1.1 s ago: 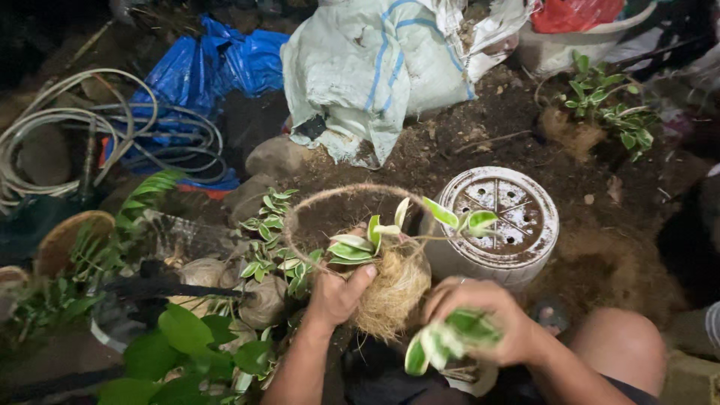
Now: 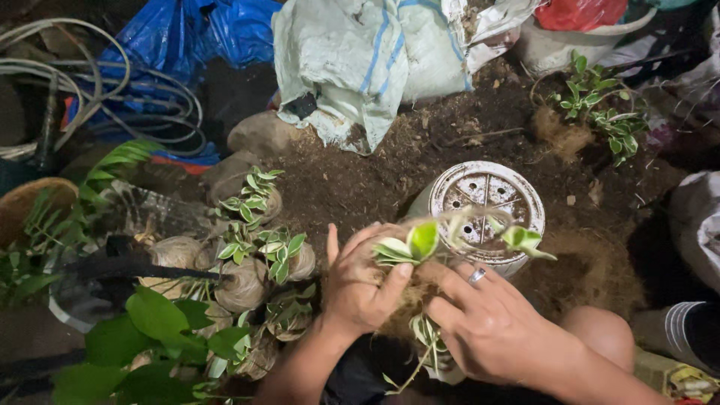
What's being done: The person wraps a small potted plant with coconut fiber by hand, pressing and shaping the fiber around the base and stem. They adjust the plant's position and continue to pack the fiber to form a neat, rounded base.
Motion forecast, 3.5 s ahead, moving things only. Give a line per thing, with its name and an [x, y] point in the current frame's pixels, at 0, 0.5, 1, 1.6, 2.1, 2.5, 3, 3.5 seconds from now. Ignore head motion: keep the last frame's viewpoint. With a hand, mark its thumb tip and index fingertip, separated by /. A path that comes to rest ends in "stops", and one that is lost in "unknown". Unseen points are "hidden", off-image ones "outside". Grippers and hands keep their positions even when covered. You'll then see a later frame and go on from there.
coconut fiber plant ball with twine hanging loop: [394, 283] [399, 284] [396, 283] [400, 282] [402, 279] [405, 275] [408, 269] [408, 269]
variegated leafy plant cutting: [429, 341] [429, 345] [423, 342] [427, 347] [467, 330] [506, 273] [474, 352] [473, 325]
left hand: [407, 267]/[405, 244] [405, 267]/[405, 250] [408, 271]/[408, 258] [408, 274]/[405, 252] [407, 267]/[403, 248] [418, 282]/[404, 240] [427, 300]/[415, 250] [427, 305]/[414, 273]
right hand: [445, 325]/[445, 314] [445, 334]/[436, 316] [443, 335]/[444, 324] [442, 342]/[436, 321] [468, 331]/[454, 309] [498, 285]/[491, 259] [464, 340]/[468, 316] [462, 315]/[454, 286]

